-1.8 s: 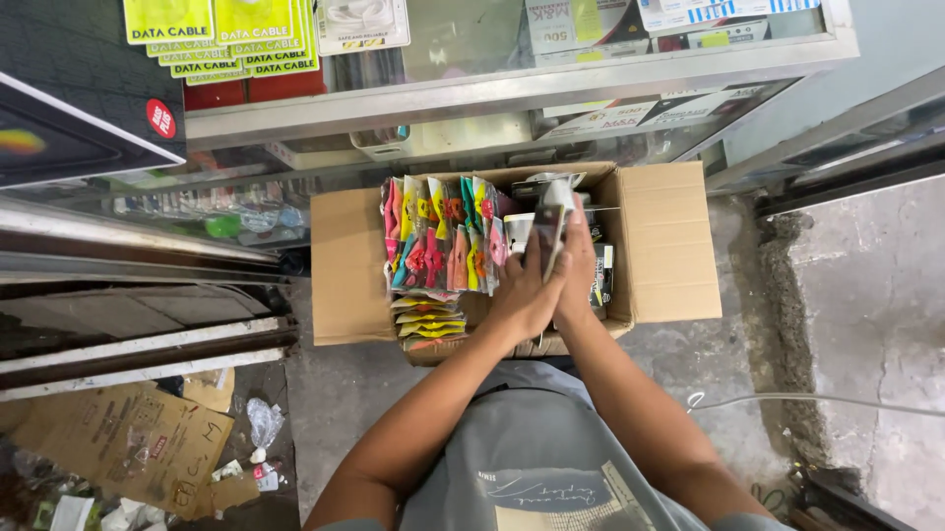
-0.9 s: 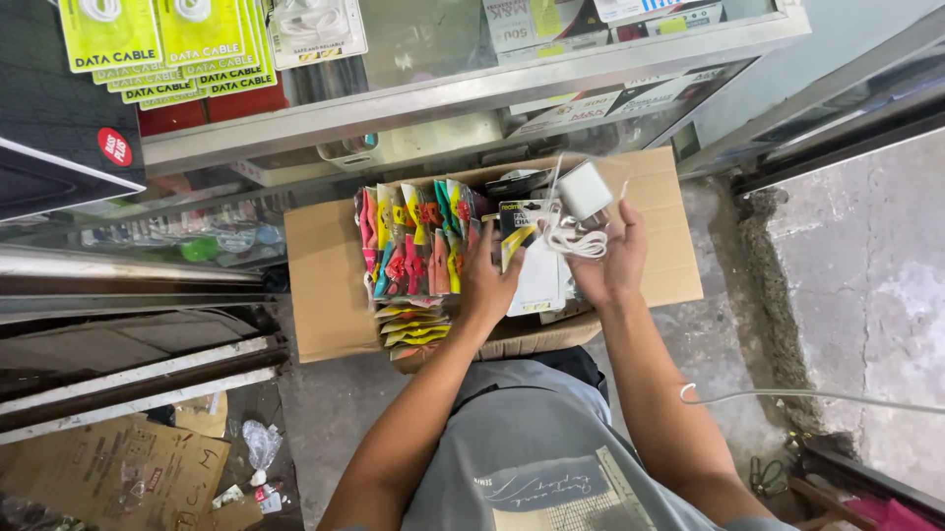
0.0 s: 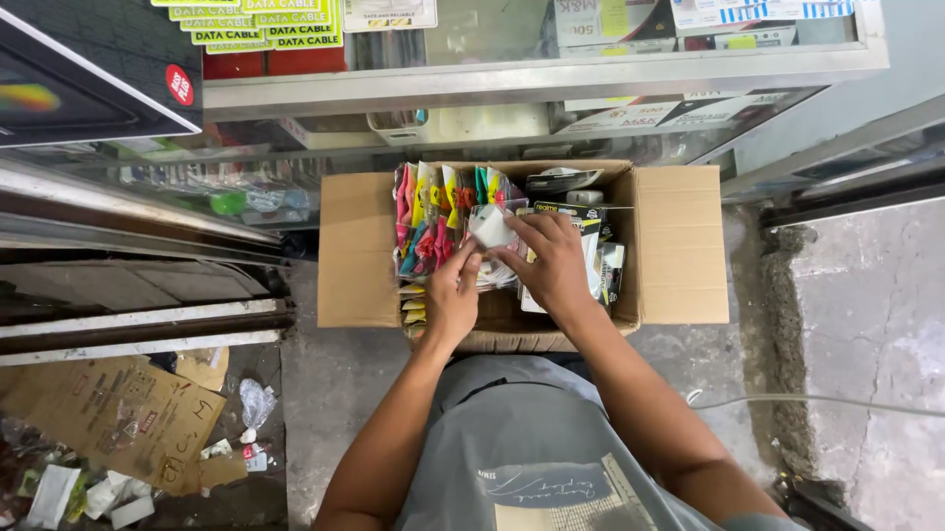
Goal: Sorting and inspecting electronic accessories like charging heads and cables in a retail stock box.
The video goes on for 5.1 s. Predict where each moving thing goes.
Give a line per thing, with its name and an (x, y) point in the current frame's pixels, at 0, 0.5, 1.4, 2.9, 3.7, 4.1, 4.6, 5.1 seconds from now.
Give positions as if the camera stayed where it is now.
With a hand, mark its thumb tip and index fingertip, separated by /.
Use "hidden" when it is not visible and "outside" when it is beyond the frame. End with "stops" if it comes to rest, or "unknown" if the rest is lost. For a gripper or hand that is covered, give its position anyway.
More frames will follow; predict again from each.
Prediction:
white charging head: (490, 227) (505, 243) (526, 210) (485, 242) (493, 253) (481, 247) (518, 228) (471, 239)
coiled white cable: (493, 273) (494, 278) (463, 281) hidden hidden hidden (468, 274) (438, 247)
clear plastic blister shell: (493, 248) (496, 254) (459, 255) (456, 241) (456, 241) (456, 241) (467, 248) (421, 225)
left hand: (478, 256)/(476, 236) (480, 259)/(480, 240) (441, 255)/(434, 241) (478, 243)/(495, 241) (480, 243)/(495, 242) (478, 240)/(472, 222) (449, 254)/(432, 246) (398, 237)/(401, 237)
right hand: (497, 255)/(508, 217) (496, 264)/(508, 226) (548, 218)/(550, 175) (511, 275)/(517, 227) (521, 274)/(523, 266) (517, 259)/(512, 230) (525, 238)/(525, 220) (482, 246)/(484, 227)

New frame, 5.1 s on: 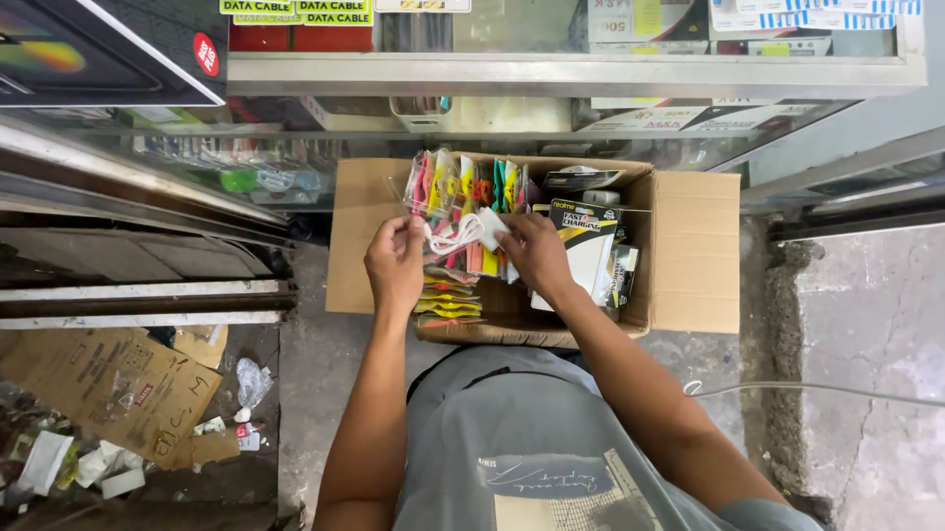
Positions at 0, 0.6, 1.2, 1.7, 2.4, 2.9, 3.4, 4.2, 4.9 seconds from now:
coiled white cable: (455, 235) (483, 253) (520, 252) (558, 224) (515, 237) (527, 253) (518, 245) (523, 286) (516, 253)
clear plastic blister shell: (440, 211) (490, 217) (499, 209) (465, 222) stops
left hand: (416, 222)/(417, 221) (466, 223)/(462, 220) (474, 234)/(474, 220) (434, 223)/(425, 208) (510, 241)/(515, 221) (514, 248)/(518, 231) (501, 246)/(505, 232) (513, 264)/(523, 251) (498, 251)/(507, 242)
right hand: (499, 236)/(502, 218) (500, 261)/(494, 242) (517, 253)/(520, 243) (570, 227)/(553, 210) (530, 247)/(534, 221) (555, 237)/(553, 231) (543, 248)/(552, 216) (517, 269)/(519, 251) (531, 249)/(522, 243)

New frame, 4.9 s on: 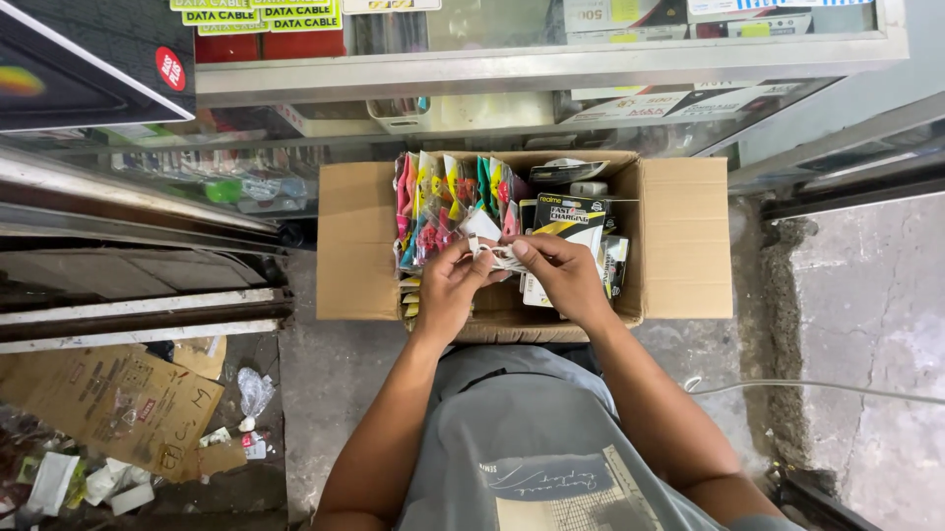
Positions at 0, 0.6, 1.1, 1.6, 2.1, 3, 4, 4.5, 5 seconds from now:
coiled white cable: (501, 257) (496, 270) (528, 248) (516, 255) (497, 266) stops
clear plastic blister shell: (442, 233) (442, 233) (444, 238) (450, 236) (499, 229) (506, 235) (507, 237) (506, 232) (502, 232)
left hand: (483, 256)/(491, 246) (483, 272)/(487, 262) (422, 238)/(406, 227) (428, 243)/(420, 240) (473, 266)/(465, 248) (477, 263)/(479, 241) (478, 257)/(483, 236) (474, 256)/(480, 235) (469, 252)/(478, 237)
right hand: (516, 252)/(507, 246) (504, 286)/(498, 255) (535, 257)/(532, 239) (524, 263)/(522, 249) (514, 271)/(510, 251) (527, 266)/(525, 255) (525, 266)/(547, 258) (526, 263)/(543, 232) (518, 263)/(523, 231)

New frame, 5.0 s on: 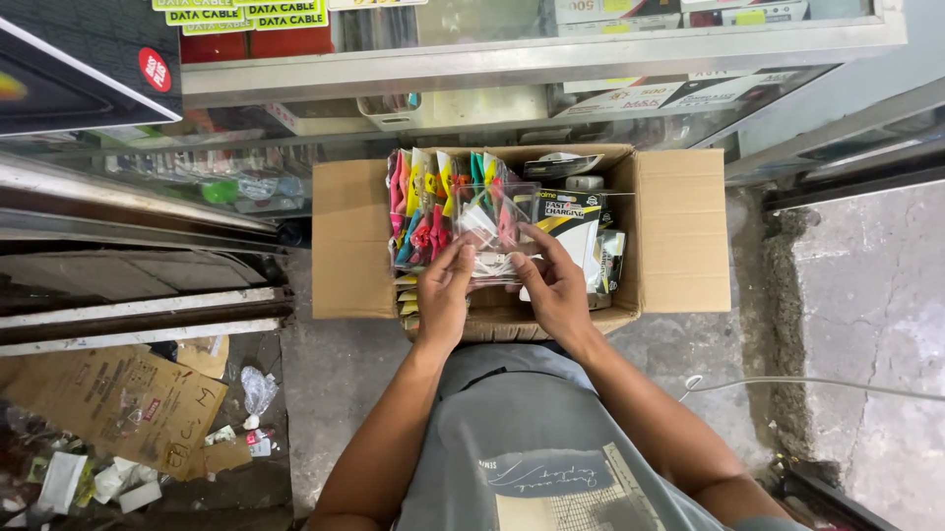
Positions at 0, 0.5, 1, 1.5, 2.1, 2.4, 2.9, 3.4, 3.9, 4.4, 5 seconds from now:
white charging head: (475, 223) (475, 223) (467, 214) (550, 227) (531, 228) (538, 234) (548, 229) (523, 230) (490, 242) (495, 248) (529, 247)
coiled white cable: (492, 264) (402, 236) (415, 247) (454, 251) (485, 270) (485, 271) (492, 275) (491, 282) (499, 291) (505, 298) (513, 302)
clear plastic blister shell: (495, 233) (382, 202) (393, 222) (446, 220) (467, 243) (468, 243) (480, 244) (479, 254) (488, 261) (498, 267) (520, 269)
left hand: (465, 251)/(475, 235) (370, 239)/(372, 218) (395, 250)/(392, 241) (440, 245)/(436, 235) (473, 258)/(467, 244) (477, 268)/(463, 246) (483, 270)/(472, 256) (480, 269)/(471, 262) (483, 263)/(482, 251) (487, 271)/(485, 265) (504, 259)/(504, 251)
right hand: (514, 262)/(520, 228) (501, 230)/(505, 204) (469, 233)/(474, 194) (571, 198)/(541, 201) (559, 214)/(523, 191) (553, 233)/(544, 204) (580, 214)/(539, 197) (533, 237)/(527, 211) (499, 251)/(513, 228) (507, 251)/(508, 230) (589, 239)/(553, 214)

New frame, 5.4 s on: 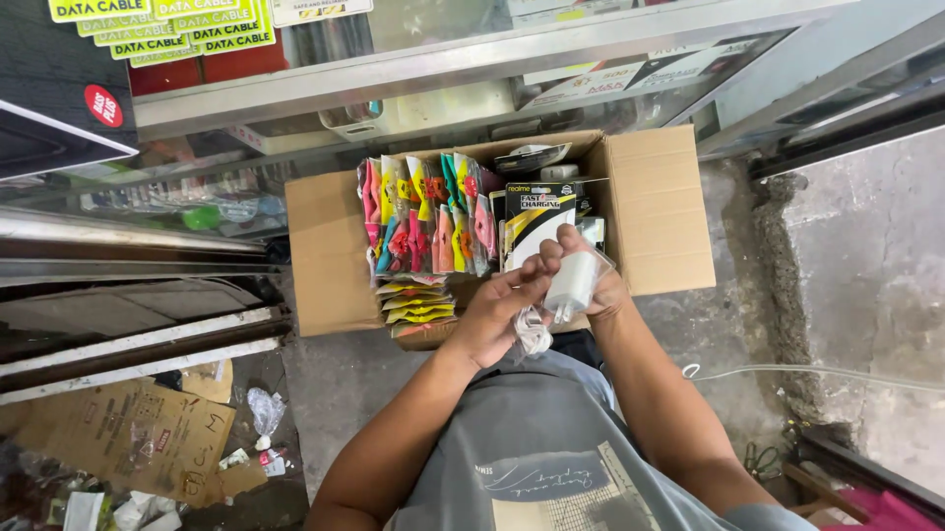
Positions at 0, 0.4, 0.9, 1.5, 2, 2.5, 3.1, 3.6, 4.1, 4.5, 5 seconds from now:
white charging head: (573, 283) (587, 194) (608, 193) (570, 199) (522, 213) (576, 185) (628, 197) (591, 161) (576, 152) (578, 160) (555, 172)
coiled white cable: (532, 330) (539, 225) (562, 214) (539, 243) (515, 260) (554, 234) (596, 239) (556, 201) (543, 200) (546, 207) (534, 226)
clear plastic blister shell: (560, 299) (565, 204) (586, 198) (553, 211) (520, 230) (567, 203) (618, 208) (578, 170) (557, 165) (560, 172) (545, 189)
realme fast charging backing card: (539, 236) (539, 236) (547, 248) (538, 254) (538, 254) (538, 254) (550, 256) (521, 235) (517, 247) (520, 244) (520, 254)
left hand: (537, 284)/(545, 279) (511, 254)/(521, 254) (528, 252)/(509, 217) (516, 269)/(516, 233) (504, 278)/(508, 254) (528, 271)/(519, 232) (531, 267)/(512, 216) (499, 248)/(495, 249) (489, 253)/(483, 249) (494, 252)/(489, 243) (488, 251)/(486, 264)
right hand: (585, 286)/(565, 241) (593, 204)/(582, 185) (616, 199)/(614, 188) (584, 201)/(585, 187) (545, 212)/(543, 191) (598, 191)/(597, 174) (649, 203)/(655, 188) (610, 167)/(614, 148) (598, 159)/(600, 141) (599, 163)/(601, 149) (571, 177)/(591, 132)

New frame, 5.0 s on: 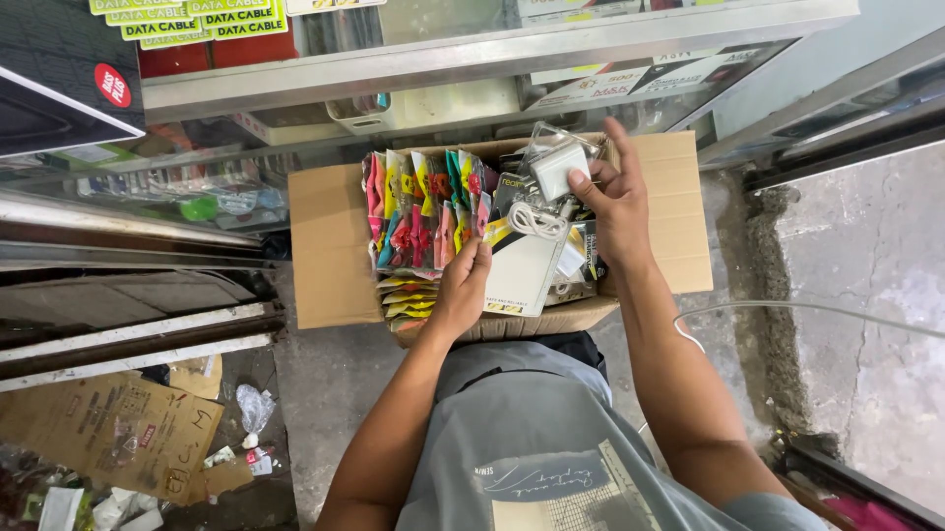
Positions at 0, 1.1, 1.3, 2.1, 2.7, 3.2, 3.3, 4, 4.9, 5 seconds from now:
white charging head: (560, 170) (516, 197) (507, 209) (429, 207) (452, 138) outside outside hidden hidden hidden
coiled white cable: (537, 223) (512, 253) (503, 264) (446, 261) (457, 202) outside outside outside hidden hidden
clear plastic blister shell: (549, 186) (511, 219) (502, 230) (435, 229) (453, 164) outside outside outside outside outside
realme fast charging backing card: (523, 251) (501, 252) (495, 252) (420, 214) (451, 142) outside outside outside outside outside
left hand: (490, 248)/(489, 261) (462, 237)/(524, 233) (452, 230)/(515, 221) (363, 202)/(430, 173) (456, 226)/(460, 209) outside outside outside (351, 47)/(298, 26) (424, 126)/(386, 91)
right hand: (575, 174)/(596, 131) (533, 199)/(530, 168) (519, 210)/(513, 182) (503, 245)/(491, 223) (510, 209)/(510, 180) (560, 234)/(551, 218) (571, 247)/(561, 233) (562, 245)/(549, 238) (553, 241)/(547, 231) (557, 237)/(557, 220)

